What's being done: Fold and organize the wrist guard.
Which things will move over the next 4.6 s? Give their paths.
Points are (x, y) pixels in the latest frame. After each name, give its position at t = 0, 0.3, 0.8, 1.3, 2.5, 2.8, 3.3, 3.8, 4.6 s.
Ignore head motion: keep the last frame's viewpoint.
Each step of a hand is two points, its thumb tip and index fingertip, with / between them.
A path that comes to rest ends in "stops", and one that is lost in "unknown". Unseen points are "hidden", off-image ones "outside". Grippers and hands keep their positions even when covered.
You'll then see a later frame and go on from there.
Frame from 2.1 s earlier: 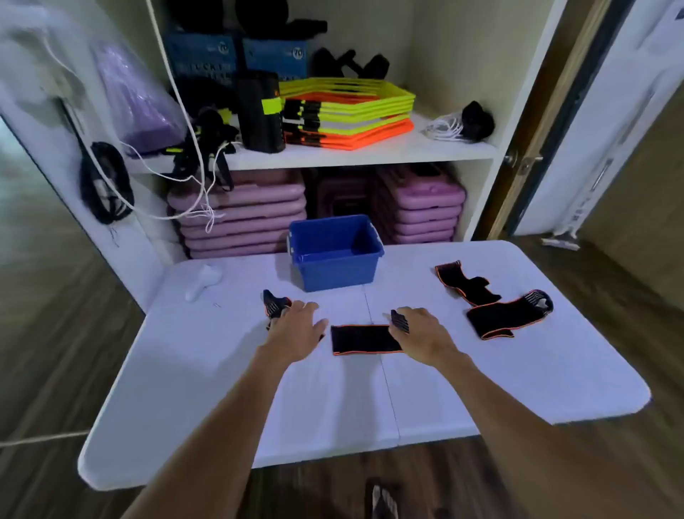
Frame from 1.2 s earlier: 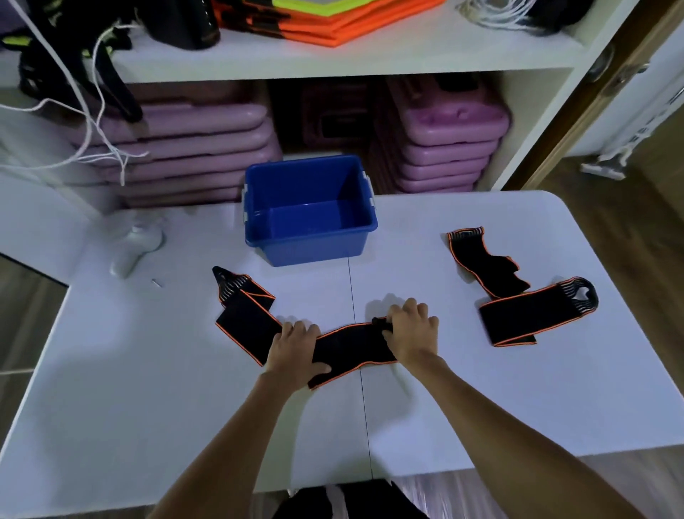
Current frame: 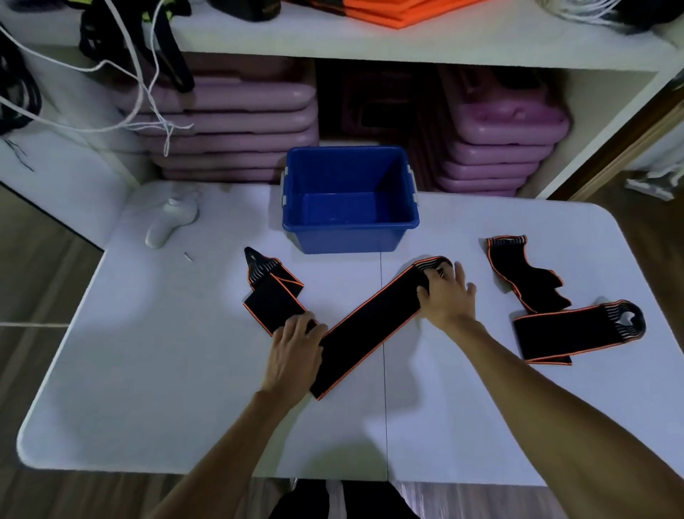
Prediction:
black wrap with orange trim: (371, 325) (328, 339) (328, 339) (328, 339) (328, 339) (328, 339) (328, 339) (328, 339) (393, 327)
black wrap with orange trim: (274, 294) (277, 299) (257, 327) (248, 319) (272, 327) (269, 330) (321, 337) (369, 337) (384, 326)
left hand: (314, 355)/(321, 332) (305, 341)/(288, 312) (251, 402)/(254, 374) (246, 381)/(221, 366) (245, 386)/(232, 349) (232, 396)/(224, 364) (262, 366)/(273, 352) (326, 375)/(321, 356) (358, 364)/(343, 362)
right hand: (422, 286)/(429, 273) (357, 292)/(355, 280) (274, 283)/(273, 270) (318, 276)/(310, 267) (315, 269)/(326, 258) (330, 275)/(340, 264) (416, 266)/(405, 265) (447, 266)/(433, 259) (447, 263)/(441, 255)

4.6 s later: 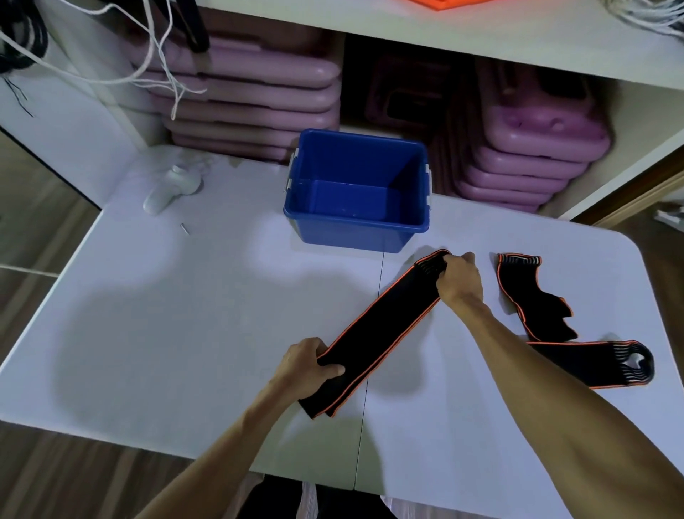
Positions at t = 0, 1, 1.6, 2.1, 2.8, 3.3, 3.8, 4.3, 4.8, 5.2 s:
black wrap with orange trim: (376, 345) (322, 336) (316, 338) (316, 337) (314, 337) (323, 392) (324, 413) (330, 419) (332, 417) (332, 425)
black wrap with orange trim: (374, 332) (350, 332) (345, 335) (345, 335) (346, 330) (365, 334) (366, 337) (368, 335) (370, 334) (374, 327)
left hand: (341, 367)/(326, 361) (302, 370)/(293, 368) (297, 364)/(290, 367) (288, 367)/(292, 366) (292, 360)/(290, 359) (322, 393)/(313, 355) (298, 415)/(325, 377) (311, 413)/(327, 376) (300, 393)/(323, 381) (341, 356)/(336, 341)
right hand: (452, 274)/(447, 265) (416, 270)/(428, 273) (404, 270)/(421, 280) (386, 287)/(425, 273) (395, 283)/(417, 265) (348, 392)/(351, 370) (318, 431)/(347, 386) (342, 417)/(346, 389) (342, 411)/(347, 387) (361, 378)/(370, 365)

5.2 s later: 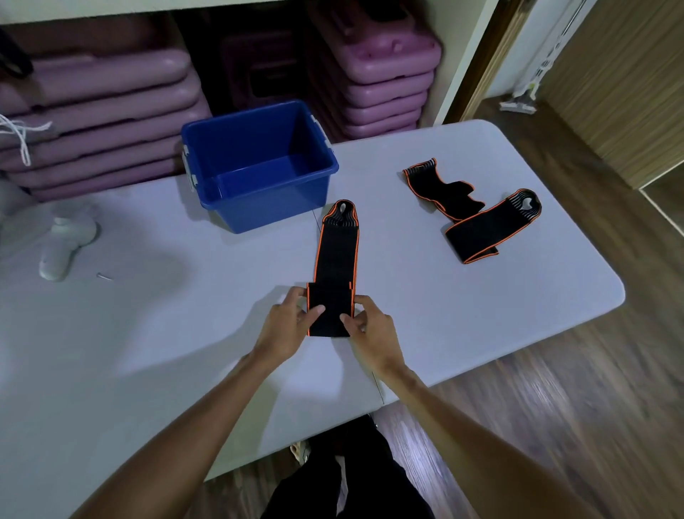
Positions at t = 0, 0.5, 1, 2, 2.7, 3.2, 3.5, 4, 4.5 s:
black wrap with orange trim: (335, 276) (339, 272) (337, 274) (339, 264) (340, 279) (339, 273) (343, 267) (343, 264) (328, 287)
black wrap with orange trim: (336, 268) (338, 267) (337, 269) (339, 256) (340, 272) (340, 265) (343, 265) (343, 264) (328, 283)
left hand: (321, 305)/(310, 298) (323, 291)/(315, 299) (321, 294)/(309, 306) (320, 296)/(327, 286) (318, 293)/(329, 272) (326, 296)/(331, 273) (333, 258)/(328, 258) (340, 268)/(337, 256) (312, 304)/(320, 271)
right hand: (345, 313)/(347, 301) (353, 297)/(356, 273) (353, 292)/(350, 283) (357, 304)/(351, 288) (352, 296)/(352, 276) (358, 295)/(356, 271) (354, 275)/(356, 258) (352, 273)/(357, 263) (352, 299)/(331, 261)

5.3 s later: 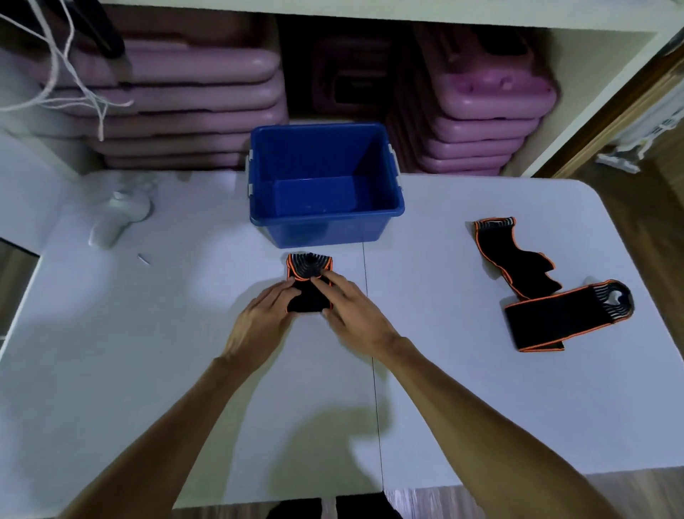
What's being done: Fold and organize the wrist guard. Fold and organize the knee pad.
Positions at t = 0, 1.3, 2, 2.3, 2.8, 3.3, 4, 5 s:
black wrap with orange trim: (309, 285) (296, 273) stops
black wrap with orange trim: (309, 281) (296, 273) stops
black wrap with orange trim: (566, 316) (586, 321) (578, 319) (578, 324) (566, 327) (579, 330) stops
black wrap with orange trim: (515, 259) (515, 259) (515, 259) (515, 259) (515, 259) (515, 259) (508, 264) (483, 266)
left hand: (292, 311)/(296, 294) (491, 338)/(497, 321) (537, 337)/(527, 324) (533, 335)/(539, 331) (529, 329)/(499, 326) (515, 279)/(489, 282) (523, 263)/(508, 260) (450, 294)/(437, 264)
right hand: (328, 307)/(317, 276) (549, 341)/(560, 323) (616, 310)/(614, 305) (635, 317)/(620, 301) (645, 320)/(627, 301) (580, 284)/(575, 273) (553, 256)/(547, 253) (564, 262)/(555, 269)

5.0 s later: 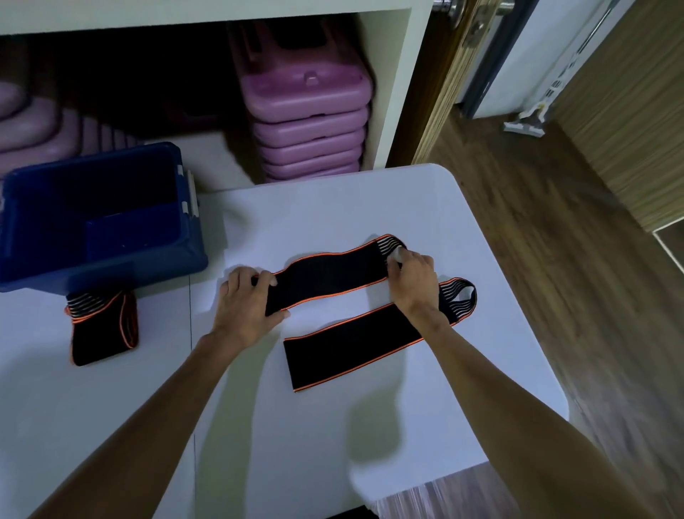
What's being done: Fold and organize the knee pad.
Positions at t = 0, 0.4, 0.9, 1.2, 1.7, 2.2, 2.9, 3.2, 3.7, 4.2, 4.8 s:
black wrap with orange trim: (369, 337) (369, 337) (379, 343) (380, 336) (321, 329) (300, 331) (301, 344) (305, 346) (314, 336) (318, 329) (318, 328)
black wrap with orange trim: (329, 274) (377, 311) (376, 334) (377, 329) (325, 324) (311, 322) (315, 317) (323, 316) (327, 313) stops
left hand: (286, 314)/(269, 284) (337, 355)/(322, 314) (314, 356)/(310, 327) (316, 358)/(308, 344) (285, 391)/(270, 373) (266, 424)/(288, 373) (289, 389)/(287, 367) (294, 362)/(289, 337) (300, 357)/(296, 333) (294, 359)/(315, 331) (295, 376)/(313, 332)
right hand: (396, 258)/(394, 266) (480, 288)/(461, 274) (475, 309)/(466, 304) (475, 307)/(470, 301) (390, 255)/(380, 241) (336, 297)/(337, 266) (317, 398)/(318, 392) (319, 375)/(325, 362) (331, 354)/(339, 346) (317, 401)/(327, 349) (324, 393)/(330, 344)

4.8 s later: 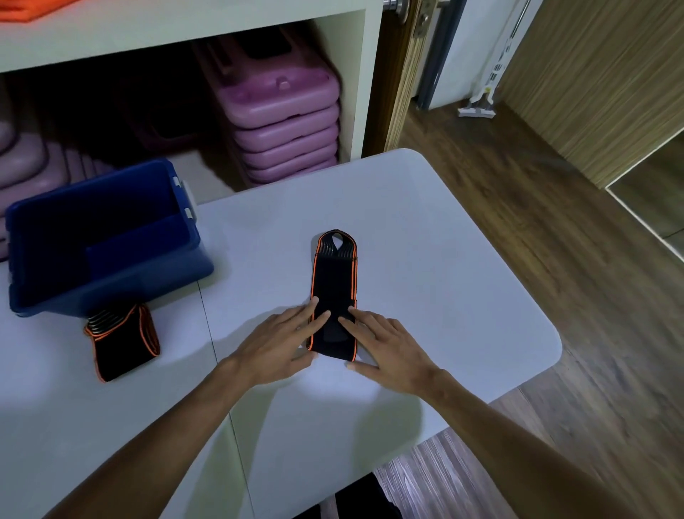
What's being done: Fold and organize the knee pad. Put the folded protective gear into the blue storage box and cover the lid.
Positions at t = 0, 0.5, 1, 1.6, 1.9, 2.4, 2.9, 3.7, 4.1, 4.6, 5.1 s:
black wrap with orange trim: (333, 297) (333, 311) (330, 314) (315, 325) (315, 325) (301, 333) (253, 304) (253, 327) (264, 336) (199, 312) (67, 238)
black wrap with orange trim: (333, 292) (332, 308) (330, 311) (315, 325) (315, 325) (301, 333) (253, 304) (253, 327) (263, 334) (198, 310) (66, 235)
left hand: (318, 350)/(326, 309) (317, 300)/(308, 314) (314, 310)/(318, 301) (275, 363)/(297, 356) (279, 307)/(279, 306) (283, 317)/(274, 305) (228, 285)/(231, 296) (274, 355)/(266, 385) (253, 337)/(232, 328) (175, 298)/(172, 300) (31, 217)/(33, 219)
right hand: (347, 361)/(344, 317) (348, 301)/(350, 300) (345, 306)/(345, 297) (355, 345)/(335, 344) (334, 298)/(333, 291) (312, 317)/(307, 299) (254, 296)/(241, 265) (273, 335)/(249, 326) (272, 326)/(278, 306) (214, 295)/(203, 278) (86, 220)/(73, 200)

